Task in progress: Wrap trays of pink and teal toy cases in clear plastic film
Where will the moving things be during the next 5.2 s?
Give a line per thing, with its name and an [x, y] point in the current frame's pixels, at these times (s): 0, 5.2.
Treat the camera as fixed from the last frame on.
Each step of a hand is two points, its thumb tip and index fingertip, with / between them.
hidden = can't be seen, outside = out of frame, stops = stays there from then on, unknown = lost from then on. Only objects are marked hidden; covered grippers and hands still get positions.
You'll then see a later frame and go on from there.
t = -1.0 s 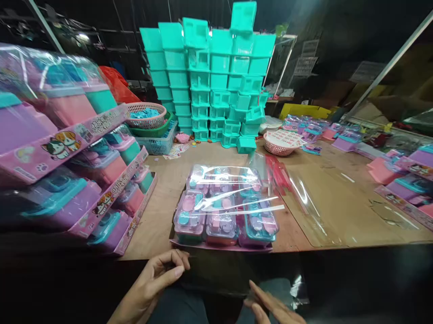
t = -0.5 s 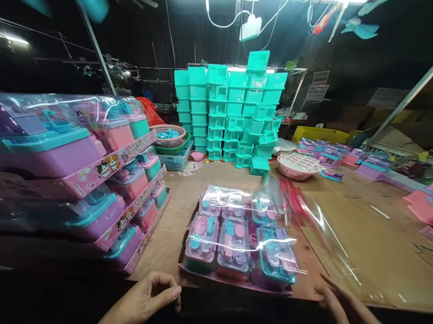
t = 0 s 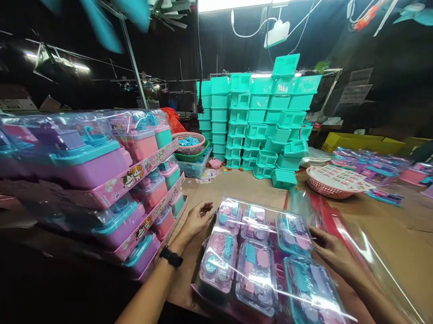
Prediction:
pink tray of toy cases: [260, 261] [247, 263]
clear plastic film sheet: [264, 254] [246, 260]
left hand: [216, 212]/[215, 206] [223, 202]/[217, 202]
right hand: [303, 236]/[295, 228] [278, 221]/[280, 229]

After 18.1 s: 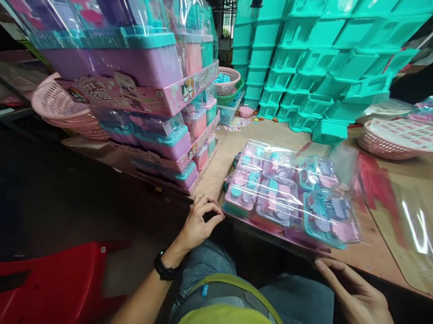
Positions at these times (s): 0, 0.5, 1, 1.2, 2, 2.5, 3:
pink tray of toy cases: [284, 198] [286, 200] [284, 195] [284, 197] [278, 192] [279, 193] [281, 187]
clear plastic film sheet: [288, 193] [288, 195] [286, 191] [286, 193] [281, 188] [281, 189] [284, 183]
left hand: [222, 214]/[223, 218] [220, 212]/[219, 217] [217, 209]/[220, 212] [217, 208]/[219, 211] [219, 206]/[220, 210] [219, 206]/[222, 211] [218, 202]/[218, 203]

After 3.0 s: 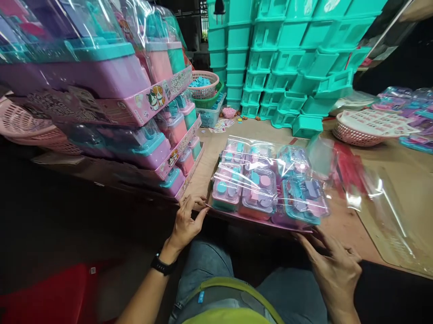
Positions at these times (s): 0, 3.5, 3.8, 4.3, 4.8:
pink tray of toy cases: [264, 184] [259, 173] [265, 174] [262, 174] [261, 177]
clear plastic film sheet: [266, 180] [253, 168] [256, 169] stops
right hand: [301, 237]/[310, 224] [304, 220]/[298, 208] [296, 218]/[296, 209] [295, 222]/[291, 220] [286, 221]/[287, 219]

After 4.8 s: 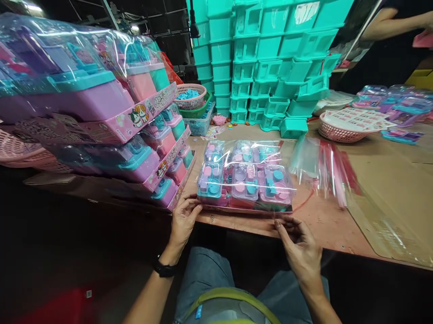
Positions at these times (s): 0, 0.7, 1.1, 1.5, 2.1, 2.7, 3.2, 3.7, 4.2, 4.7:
clear plastic film sheet: [245, 176] [243, 183] [244, 186] [243, 188] [244, 191] [243, 192] [246, 195] [246, 195] [246, 184] [246, 180]
left hand: [204, 203]/[202, 204] [203, 204]/[202, 204] [203, 205]/[202, 205] [203, 206]/[202, 207] [203, 209]/[200, 210] [188, 207]/[199, 218] [202, 224]/[200, 230] [202, 224]/[200, 231] [203, 214]/[202, 220] [202, 209]/[203, 217]
right hand: [277, 223]/[279, 221] [281, 248]/[279, 246] [282, 253]/[283, 252] [279, 261]/[282, 265] [280, 270]/[269, 257] [277, 251]/[274, 248] unknown

